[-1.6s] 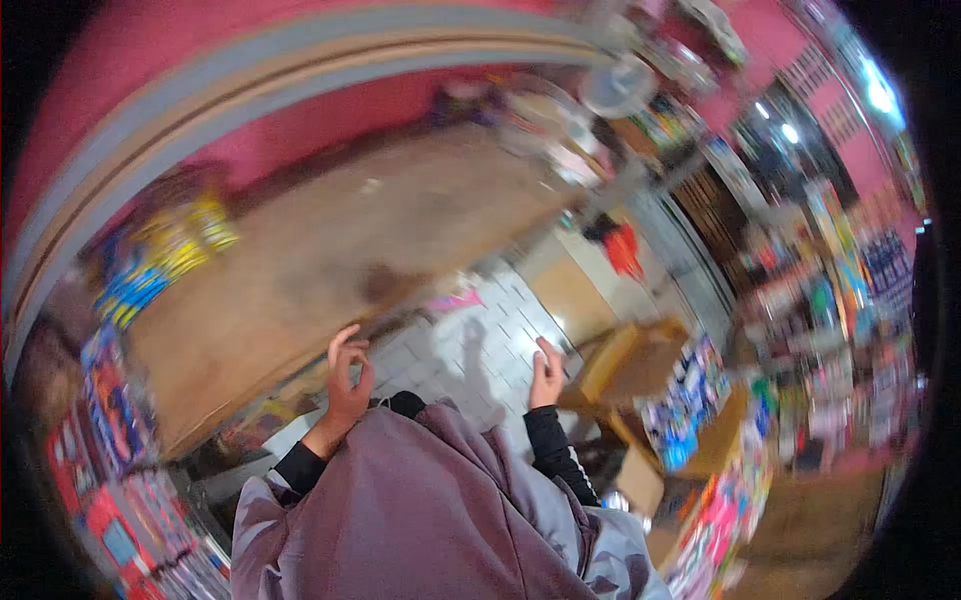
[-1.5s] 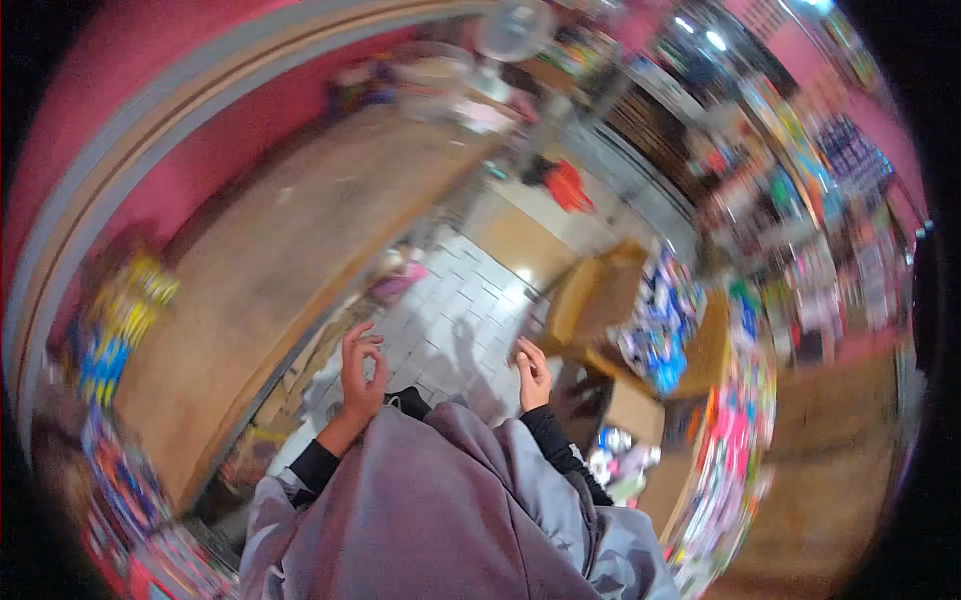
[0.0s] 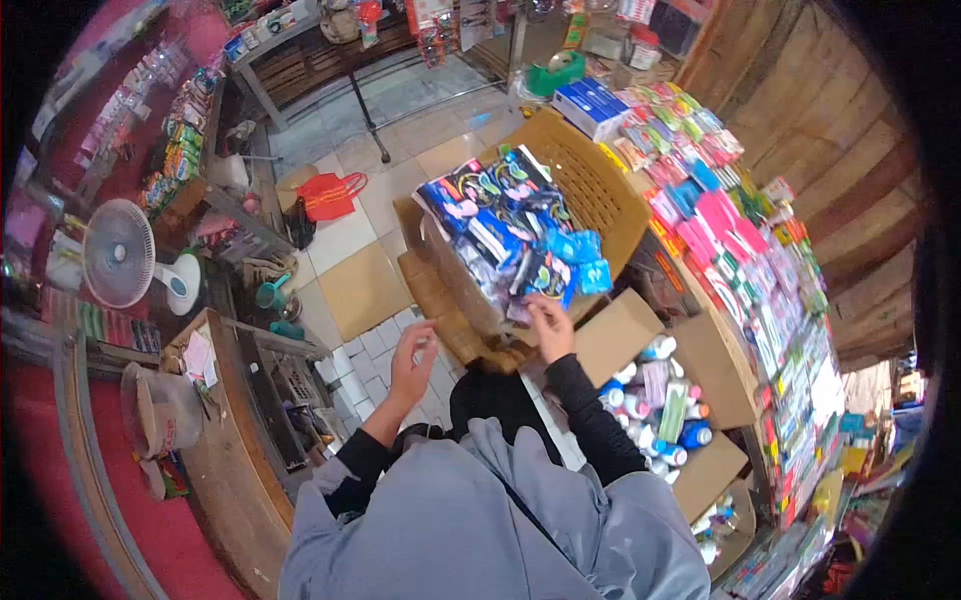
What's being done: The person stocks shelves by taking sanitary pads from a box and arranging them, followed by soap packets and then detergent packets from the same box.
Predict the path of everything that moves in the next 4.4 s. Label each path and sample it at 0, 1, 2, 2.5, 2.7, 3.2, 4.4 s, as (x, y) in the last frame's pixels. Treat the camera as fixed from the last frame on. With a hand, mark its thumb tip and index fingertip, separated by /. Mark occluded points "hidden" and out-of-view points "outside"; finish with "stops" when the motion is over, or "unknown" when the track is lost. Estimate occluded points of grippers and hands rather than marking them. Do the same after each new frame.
large black and blue sanitary pad pack: (456, 201) (467, 162) outside outside outside outside outside
small black and blue sanitary pad pack: (544, 279) (548, 282) (405, 489) (353, 544) (354, 550) (336, 575) outside
left hand: (435, 341)/(432, 337) (439, 177)/(438, 186) outside outside outside outside outside
right hand: (532, 309)/(529, 302) (564, 289)/(569, 298) (419, 475)/(415, 473) (349, 527)/(349, 525) (348, 533)/(345, 532) (330, 564)/(331, 562) outside

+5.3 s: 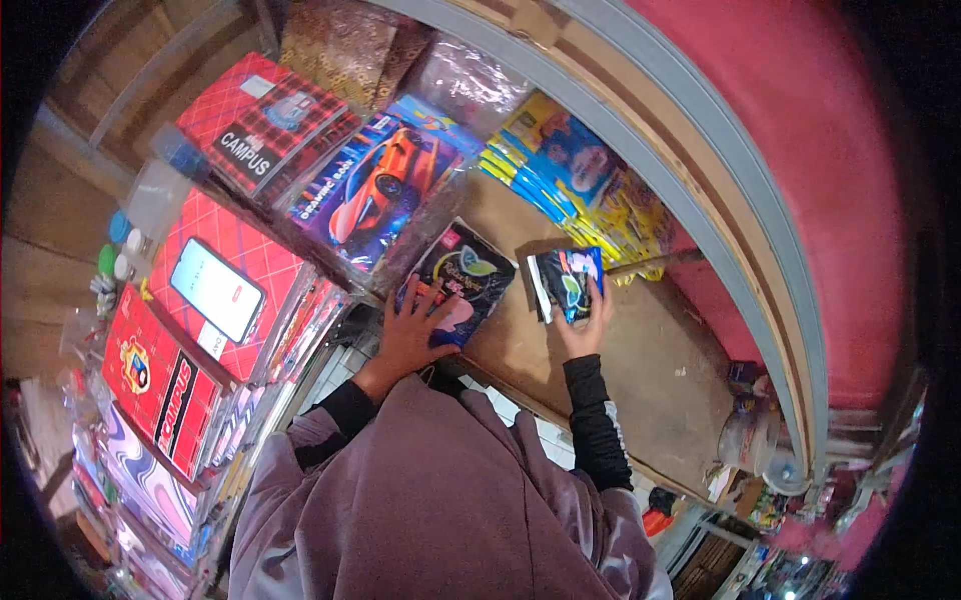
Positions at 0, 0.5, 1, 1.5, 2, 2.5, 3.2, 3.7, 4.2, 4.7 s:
large black and blue sanitary pad pack: (459, 282) (441, 279) (440, 272) (446, 263) (447, 268) (445, 266) (449, 268) (447, 257) (476, 270) (497, 334)
small black and blue sanitary pad pack: (568, 283) (506, 214) (494, 214) (505, 208) (527, 221) (547, 231) (498, 201) (485, 192) (495, 194) (495, 194)
left hand: (458, 350)/(457, 297) (454, 349)/(453, 296) (452, 346)/(451, 293) (470, 356)/(483, 302) (474, 344)/(496, 305) (488, 327)/(494, 278) (473, 338)/(491, 289) (474, 327)/(492, 279) (486, 353)/(503, 302) (488, 373)/(496, 328)
right hand: (560, 309)/(593, 278) (510, 249)/(510, 206) (501, 243)/(498, 201) (524, 206)/(529, 187) (542, 218)/(550, 187) (573, 254)/(555, 239) (531, 195)/(532, 188) (491, 218)/(492, 192) (547, 288)/(554, 265) (566, 596)/(577, 590)

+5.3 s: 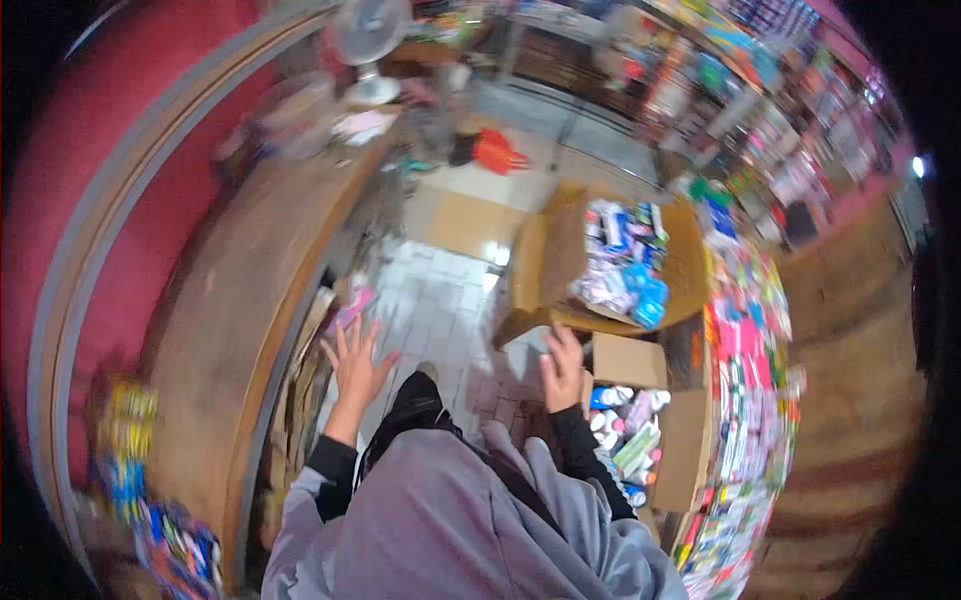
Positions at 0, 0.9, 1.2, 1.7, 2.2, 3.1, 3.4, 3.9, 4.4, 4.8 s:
blue and black RelaxNight pad pack: hidden (624, 216) (627, 223) (636, 200) (604, 200) (400, 267) (254, 393) (228, 514) (253, 571) (210, 586)
blue and black RelaxNight pad pack: hidden (639, 226) (639, 226) (639, 226) (639, 220) (509, 195) (316, 264) (196, 357) (170, 460) (185, 485)
left hand: (398, 354)/(376, 320) (557, 265)/(564, 244) (606, 232)/(602, 227) (623, 211)/(612, 209) (597, 204)/(584, 204) (391, 281)/(375, 275) (257, 410)/(243, 410) (235, 519)/(233, 526) (260, 576)/(267, 582) (219, 593)/(221, 594)
right hand: (546, 357)/(547, 336) (613, 240)/(620, 237) (619, 237)/(626, 235) (628, 218)/(633, 215) (638, 221)/(656, 215) (527, 191)/(536, 172) (328, 252)/(327, 218) (194, 346)/(180, 320) (160, 450)/(144, 436) (178, 484)/(162, 470)

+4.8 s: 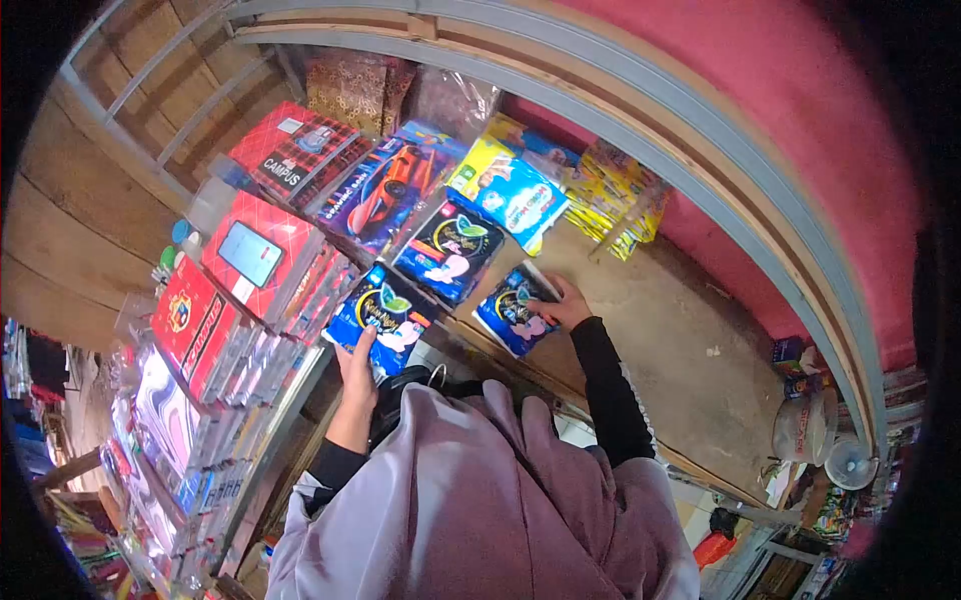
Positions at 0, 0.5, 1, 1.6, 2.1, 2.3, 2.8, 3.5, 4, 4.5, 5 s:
blue and black RelaxNight pad pack: (381, 318) (377, 276) (381, 275) (455, 233) (598, 276) (576, 271) (539, 248) (508, 223) stops
blue and black RelaxNight pad pack: (520, 307) (488, 303) (507, 298) stops
yellow and blue diaper packet: (509, 192) (509, 192) (509, 192) (509, 192) (509, 192) (527, 184) (527, 179) (524, 186) (520, 159) (529, 145) (537, 141)
left hand: (369, 329)/(356, 316) (366, 286)/(369, 278) (369, 285)/(378, 277) (447, 258)/(449, 252) (521, 245)/(525, 243) (516, 234)/(534, 230) (519, 218)/(545, 206) (497, 201)/(492, 196) (512, 166)/(491, 175) (511, 176)/(503, 174) (535, 179)/(513, 185)
right hand: (531, 306)/(538, 276) (489, 304)/(501, 281) (528, 240)/(553, 227) (502, 266)/(520, 235) (616, 290)/(615, 284) (587, 271)/(583, 270) (541, 250)/(553, 239) (552, 204)/(573, 204) (561, 194)/(563, 194) (538, 168)/(526, 138) (550, 157)/(534, 125)

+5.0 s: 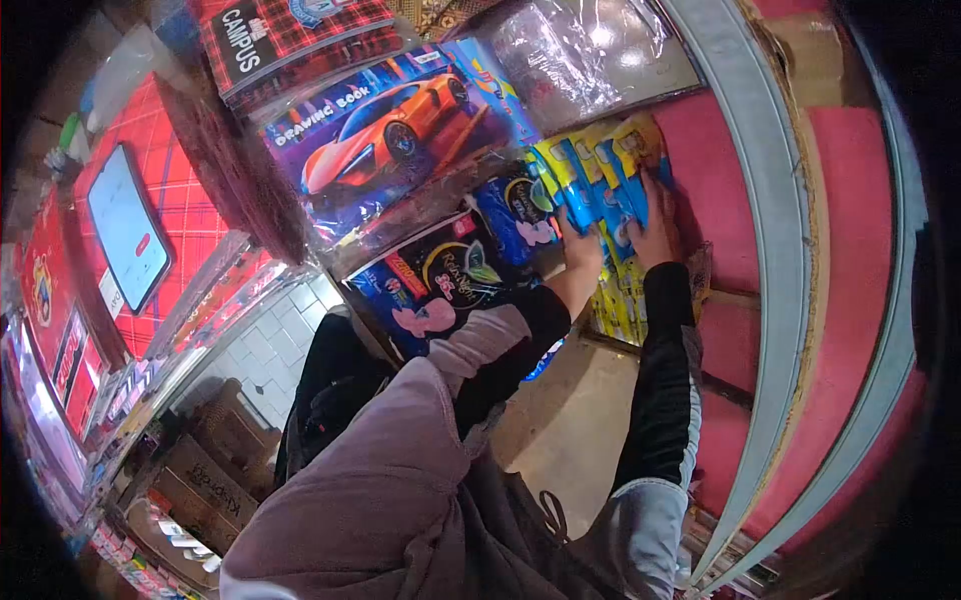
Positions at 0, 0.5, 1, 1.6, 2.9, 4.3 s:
yellow and blue diaper packet: (631, 180) (625, 173) (638, 180) (647, 180) (656, 184) (645, 175)
left hand: (592, 219)/(557, 202) (602, 239)/(573, 214) (584, 234)/(581, 214) (567, 225)/(573, 228) (591, 255)/(571, 237) (521, 287)/(540, 242)
right hand: (633, 218)/(648, 169) (605, 215)/(608, 177) (613, 219)/(616, 173) (618, 224)/(619, 178) (618, 232)/(630, 184) (635, 218)/(635, 226)

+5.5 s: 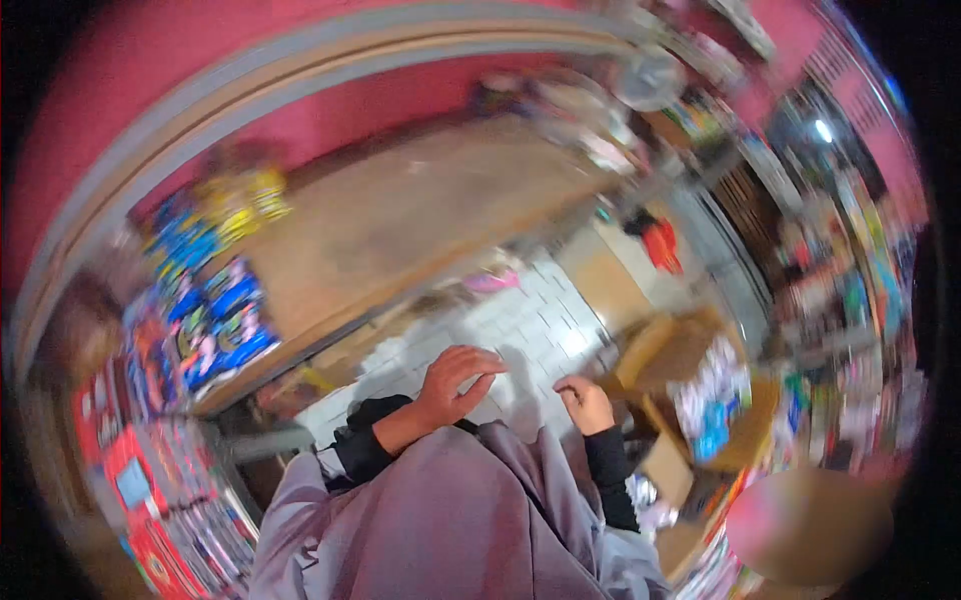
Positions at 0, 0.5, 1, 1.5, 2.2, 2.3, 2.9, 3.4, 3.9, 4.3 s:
black and blue RelaxNight pad pack with white edge: hidden (739, 400) (739, 400) (748, 393) (754, 347) (747, 347) (733, 346) (702, 300) (510, 270) (433, 295)
small light blue pack: hidden (715, 413) (715, 413) (715, 413) (715, 413) (715, 413) (715, 408) (740, 327) (564, 291) (499, 296)
left hand: (487, 375)/(498, 370) (673, 401)/(681, 404) (709, 337)/(714, 341) (734, 346)/(734, 349) (765, 350)/(761, 323) (754, 347)/(752, 322) (747, 331)/(737, 312) (712, 275)/(693, 262) (495, 251)/(465, 232) (404, 286)/(379, 272)
right hand: (568, 392)/(562, 388) (660, 431)/(658, 426) (705, 378)/(706, 375) (744, 393)/(752, 398) (749, 363)/(755, 353) (746, 358)/(753, 350) (714, 414)/(728, 400) (756, 329)/(749, 315) (580, 258)/(552, 267) (480, 282)/(451, 256)

